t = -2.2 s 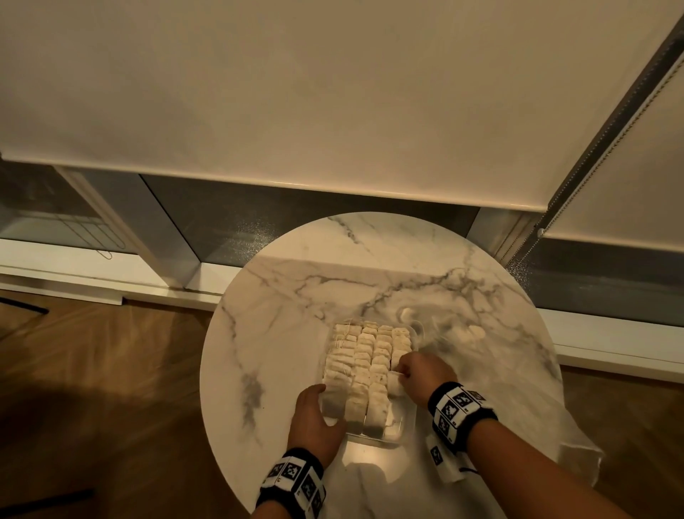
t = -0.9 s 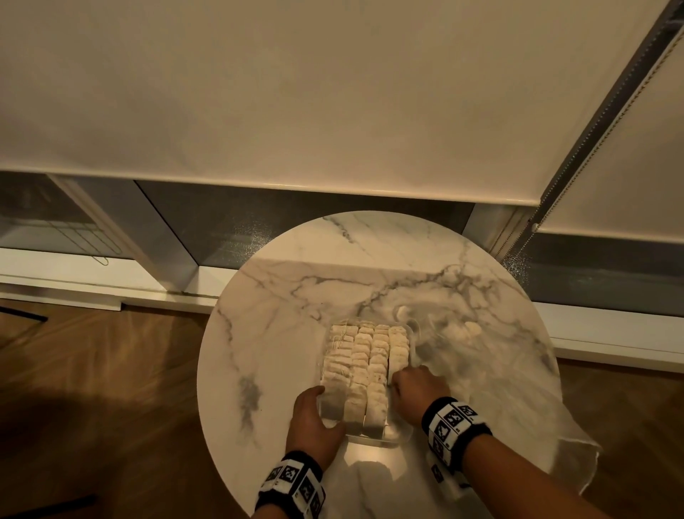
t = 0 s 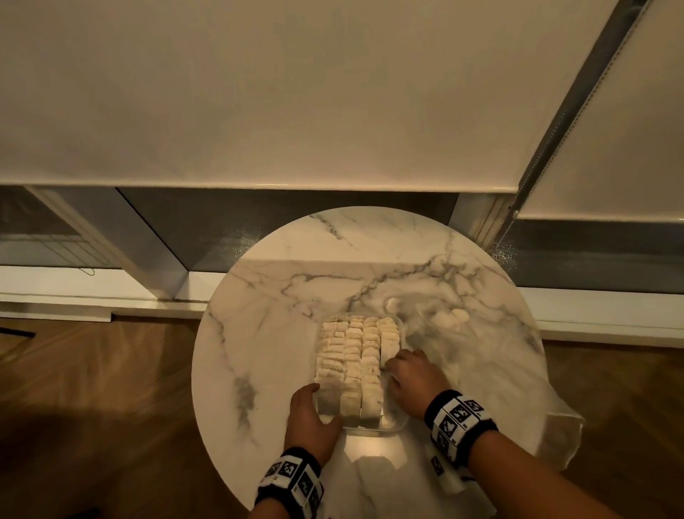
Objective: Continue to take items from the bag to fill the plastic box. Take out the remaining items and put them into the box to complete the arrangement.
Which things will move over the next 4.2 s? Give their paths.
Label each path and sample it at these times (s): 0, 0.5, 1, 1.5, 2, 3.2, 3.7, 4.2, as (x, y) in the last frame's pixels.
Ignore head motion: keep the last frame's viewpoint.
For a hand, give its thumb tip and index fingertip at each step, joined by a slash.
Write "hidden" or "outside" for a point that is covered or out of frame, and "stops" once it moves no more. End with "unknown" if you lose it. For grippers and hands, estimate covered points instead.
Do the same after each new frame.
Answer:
clear plastic bag: (486, 375) (486, 375) (485, 386) (481, 387) (469, 369) (459, 338) stops
left hand: (342, 418)/(318, 386) (406, 401)/(406, 388) (512, 444)/(521, 405) (466, 407)/(469, 397) (442, 396)/(461, 350) (442, 351)/(459, 305) (447, 345)/(467, 299) (446, 358)/(456, 313)
right hand: (390, 374)/(388, 370) (455, 407)/(433, 401) (546, 451)/(522, 431) (487, 433)/(471, 425) (430, 366)/(428, 360) unknown

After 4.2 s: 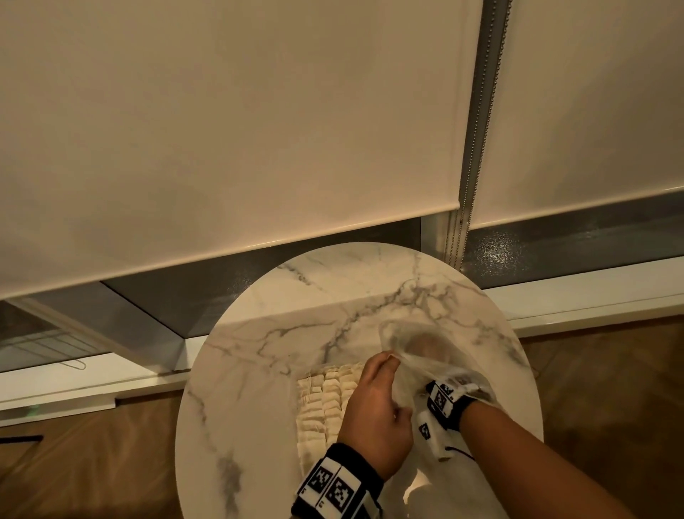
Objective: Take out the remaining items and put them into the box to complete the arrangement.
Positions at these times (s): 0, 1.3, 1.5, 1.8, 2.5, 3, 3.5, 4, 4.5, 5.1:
clear plastic bag: (433, 369) (454, 398) stops
bunch of tea bags: hidden (356, 407) (304, 425) (256, 443) (214, 444) (211, 432) (217, 441) (227, 444) (233, 447) (245, 446)
white tea bag: hidden hidden hidden hidden hidden (237, 450) (351, 424) (361, 404) (361, 393) hidden
left hand: (405, 407)/(406, 356) (327, 365)/(366, 368) (297, 387)/(326, 389) (257, 415)/(286, 411) (223, 419)/(237, 425) (205, 413)/(222, 410) (213, 424)/(228, 420) (225, 425)/(234, 425) (227, 431)/(238, 430) (238, 422)/(263, 415)
right hand: (410, 362)/(415, 344) (340, 389)/(338, 376) (286, 420)/(286, 389) (242, 470)/(229, 386) (194, 465)/(232, 405) (239, 442)/(251, 441) (357, 422)/(358, 422) (371, 412)/(369, 411) (363, 392)/(363, 389) (245, 436)/(254, 422)

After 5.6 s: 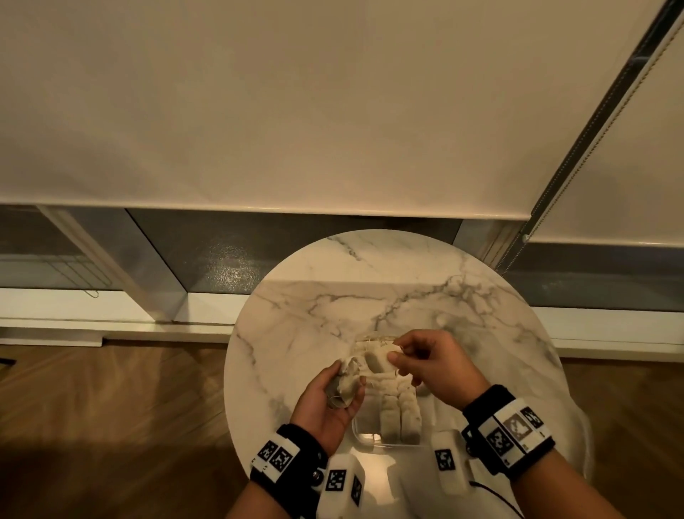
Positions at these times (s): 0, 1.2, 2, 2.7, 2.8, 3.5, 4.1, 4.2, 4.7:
bunch of tea bags: (344, 385) (326, 379) (356, 377) (356, 386) (353, 384) (344, 379) (338, 379) (336, 379) (332, 385)
white tea bag: (378, 361) (419, 369) hidden hidden hidden hidden hidden hidden hidden
white tea bag: hidden hidden (361, 359) (394, 333) (397, 333) (413, 370) (429, 394) (428, 394) (425, 384)
left hand: (345, 364)/(357, 366) (326, 361)/(336, 363) (356, 355)/(370, 357) (365, 371)/(371, 370) (361, 371)/(367, 369) (354, 364)/(358, 363) (343, 365)/(351, 363) (340, 366)/(348, 365) (335, 373)/(340, 370)
right hand: (390, 357)/(392, 354) (433, 371)/(425, 372) (366, 357)/(366, 351) (393, 344)/(393, 346) (395, 347)/(397, 346) (415, 362)/(412, 357) (446, 412)/(437, 405) (441, 411)/(432, 404) (434, 381)/(426, 382)

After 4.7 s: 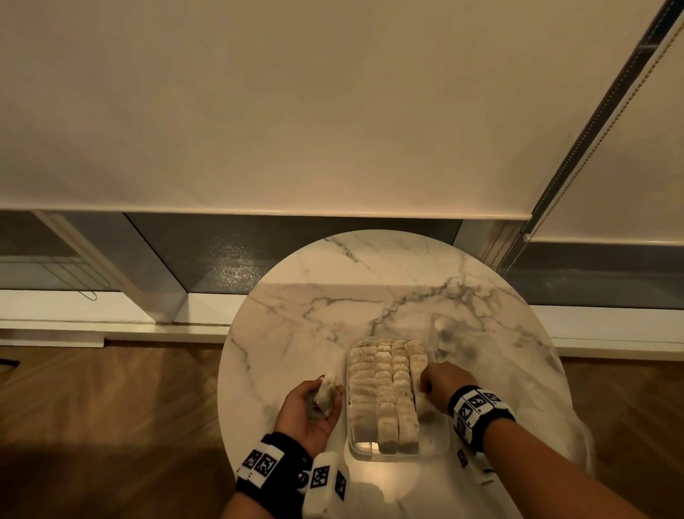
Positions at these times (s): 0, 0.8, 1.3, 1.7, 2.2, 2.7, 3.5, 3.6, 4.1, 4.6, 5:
bunch of tea bags: (323, 396) (354, 396) (377, 363) (375, 361) (346, 369) (330, 374) (329, 393) (328, 394) (358, 393) (396, 393) (377, 392)
white tea bag: hidden hidden hidden hidden (384, 349) (415, 364) (421, 390) (420, 390) hidden hidden hidden
left hand: (327, 383)/(331, 380) (358, 381)/(366, 380) (380, 350)/(392, 352) (378, 348)/(392, 350) (349, 358)/(359, 357) (333, 364)/(336, 361) (331, 383)/(333, 379) (330, 384)/(333, 380) (358, 381)/(365, 376) (398, 375)/(410, 374) (385, 378)/(389, 374)
right hand: (430, 389)/(422, 389) (381, 394)/(378, 395) (393, 391)/(398, 388) (382, 385)/(393, 386) (390, 367)/(396, 372) (420, 371)/(426, 364) (429, 392)/(424, 387) (428, 388)/(424, 382) (424, 373)/(422, 378) (419, 381)/(424, 385) (424, 380)/(428, 378)

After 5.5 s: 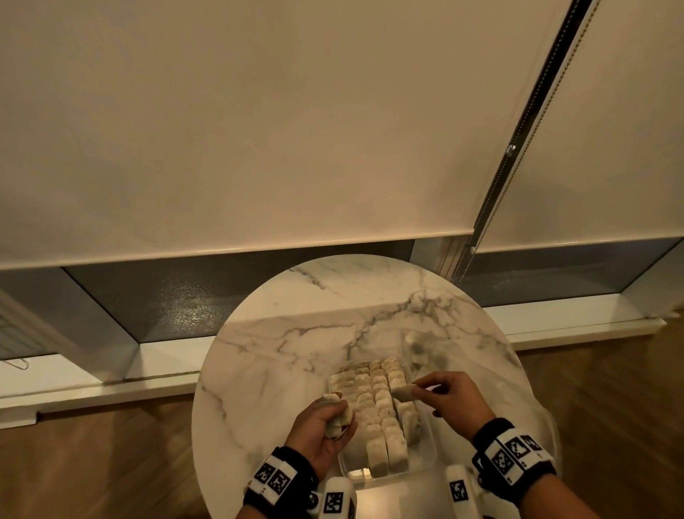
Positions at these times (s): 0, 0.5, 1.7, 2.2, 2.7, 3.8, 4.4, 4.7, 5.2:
bunch of tea bags: (337, 416) (317, 425) (343, 436) (387, 422) hidden hidden hidden hidden hidden
white tea bag: (404, 393) (409, 431) (415, 430) hidden hidden hidden hidden hidden hidden
white tea bag: hidden hidden hidden hidden (399, 405) (396, 413) (405, 410) (405, 411) (414, 411)
white tea bag: hidden hidden hidden hidden hidden (357, 398) (343, 396) (346, 393) (346, 400)
left hand: (348, 408)/(346, 400) (328, 414)/(326, 410) (347, 419)/(346, 420) (383, 402)/(394, 405) (403, 423)/(393, 407) (368, 407)/(358, 395) (353, 409)/(340, 399) (349, 401)/(344, 399) (348, 399)/(342, 400)
right hand: (413, 389)/(413, 386) (422, 438)/(418, 436) (414, 393)/(413, 390) (393, 414)/(398, 417) (413, 402)/(417, 402) (393, 403)/(389, 395) (401, 396)/(406, 395) (406, 406)/(410, 406) (411, 406)/(413, 408)

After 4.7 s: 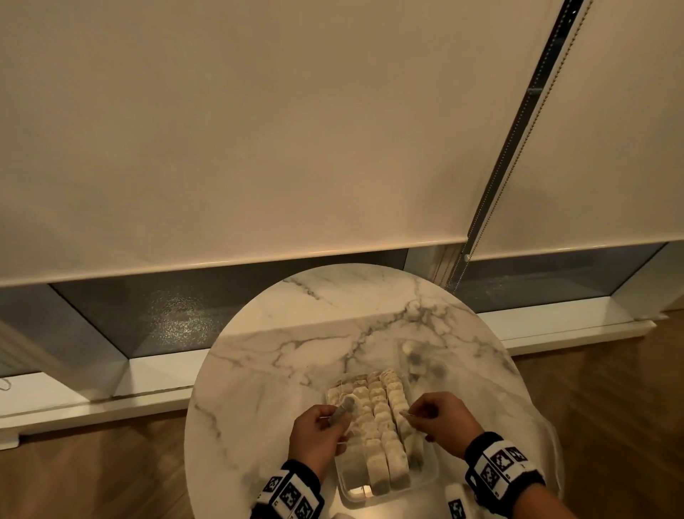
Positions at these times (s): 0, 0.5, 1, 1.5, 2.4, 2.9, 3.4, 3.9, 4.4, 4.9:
white tea bag: (405, 425) (414, 425) (416, 454) (414, 455) hidden hidden hidden hidden hidden hidden
white tea bag: (344, 409) (344, 415) (342, 422) (347, 421) (386, 428) (415, 431) (419, 460) (409, 455) (416, 455) (416, 455)
left hand: (348, 416)/(342, 415) (346, 414)/(341, 416) (342, 424)/(337, 422) (347, 416)/(342, 421) (382, 446)/(382, 426) (378, 453)/(382, 444) (417, 480)/(411, 474) (414, 481)/(408, 475) (433, 480)/(422, 474) (440, 480)/(429, 475)
right hand: (406, 419)/(410, 420) (411, 420)/(413, 421) (419, 449)/(416, 444) (420, 447)/(416, 442) (402, 421)/(403, 422) (417, 414)/(419, 416) (425, 447)/(416, 448) (414, 446)/(407, 446) (428, 423)/(410, 413) (447, 418)/(438, 412)

